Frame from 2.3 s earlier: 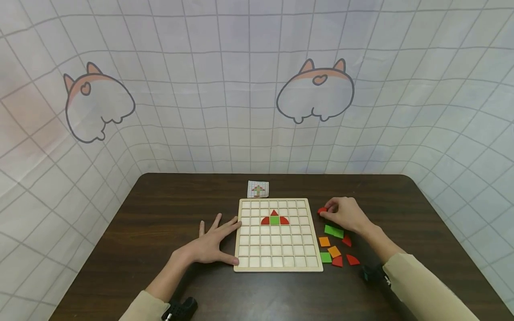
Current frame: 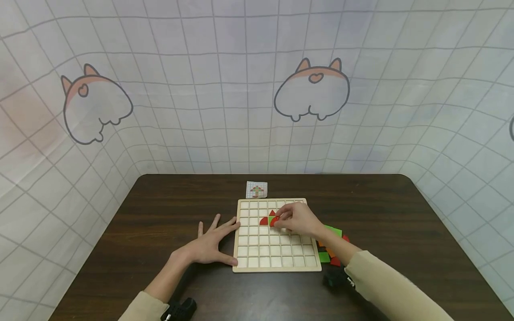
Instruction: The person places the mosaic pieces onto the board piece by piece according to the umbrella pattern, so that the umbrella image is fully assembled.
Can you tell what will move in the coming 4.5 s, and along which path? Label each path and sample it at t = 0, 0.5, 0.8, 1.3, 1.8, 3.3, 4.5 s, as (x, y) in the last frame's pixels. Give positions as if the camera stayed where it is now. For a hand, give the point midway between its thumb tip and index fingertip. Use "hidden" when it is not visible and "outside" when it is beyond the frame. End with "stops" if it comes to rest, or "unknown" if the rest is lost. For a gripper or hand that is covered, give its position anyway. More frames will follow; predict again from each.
red quarter-circle tile: (274, 221) (264, 224) (259, 228) (255, 229) stops
right hand: (273, 220) (264, 222) (259, 225) (255, 226) (255, 229) (275, 227) (316, 219)

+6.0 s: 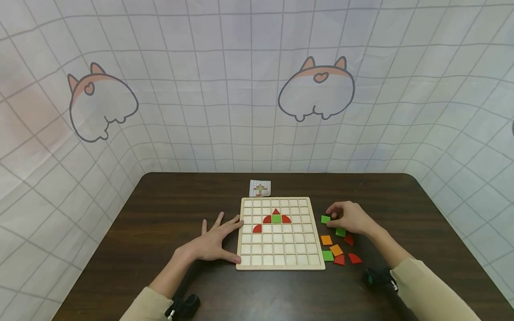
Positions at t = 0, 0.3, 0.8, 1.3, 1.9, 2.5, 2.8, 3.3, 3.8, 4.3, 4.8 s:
green square tile: (325, 219) (326, 219) (326, 217) (322, 213) (309, 216) (292, 220) (283, 223) (272, 227) (268, 227) stops
right hand: (323, 218) (323, 219) (323, 217) (320, 213) (307, 215) (291, 219) (282, 222) (272, 226) (268, 227) (270, 226) (274, 226)

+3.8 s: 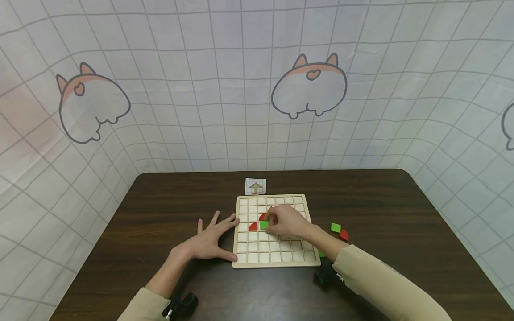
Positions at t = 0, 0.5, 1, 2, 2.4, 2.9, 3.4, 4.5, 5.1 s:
orange square tile: (322, 236) (322, 236) (322, 236) (322, 236) (322, 229) (322, 221) (322, 221) (304, 217) (289, 220)
right hand: (264, 224) (266, 223) (271, 223) (314, 224) (318, 220) (319, 214) (320, 220) (302, 216) (287, 219)

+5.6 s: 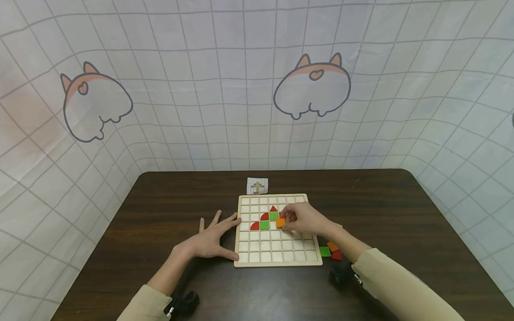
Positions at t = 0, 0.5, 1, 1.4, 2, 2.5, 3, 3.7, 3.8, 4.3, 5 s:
green square tile: (337, 229) (337, 229) (337, 229) (337, 229) (337, 229) (336, 228) (334, 222) (334, 222) (333, 221) (328, 217) (310, 218)
right hand: (280, 222) (275, 223) (276, 224) (291, 220) (319, 216) (331, 223) (330, 218) (332, 221) (332, 220) (326, 216) (309, 217)

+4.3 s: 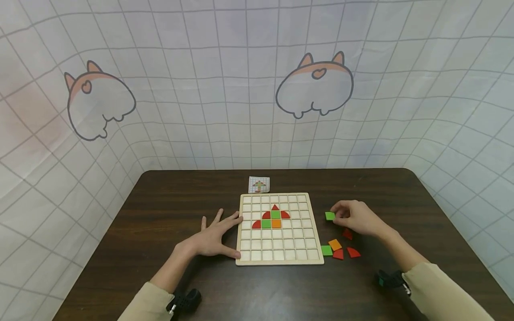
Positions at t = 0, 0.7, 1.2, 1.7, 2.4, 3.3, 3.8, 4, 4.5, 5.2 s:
green square tile: (330, 216) (312, 217) (296, 222) (287, 223) stops
red quarter-circle tile: (347, 235) (347, 235) (347, 235) (347, 235) (347, 235) (347, 235) (345, 230) (342, 226) (343, 226) (334, 218)
right hand: (328, 214) (311, 216) (296, 220) (287, 222) (310, 214) (342, 226) (341, 226) (338, 222) (338, 225) (329, 218)

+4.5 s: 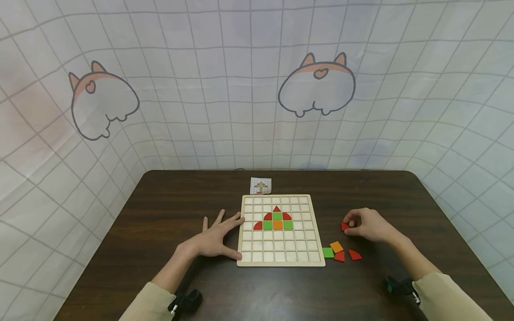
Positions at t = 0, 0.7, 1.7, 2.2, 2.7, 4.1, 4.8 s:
red quarter-circle tile: (345, 226) (336, 219) (306, 223) (300, 224) stops
green square tile: (328, 252) (328, 252) (328, 252) (328, 252) (328, 252) (329, 252) (330, 234)
right hand: (339, 226) (331, 219) (303, 222) (297, 223) (295, 225) (325, 241) (327, 226)

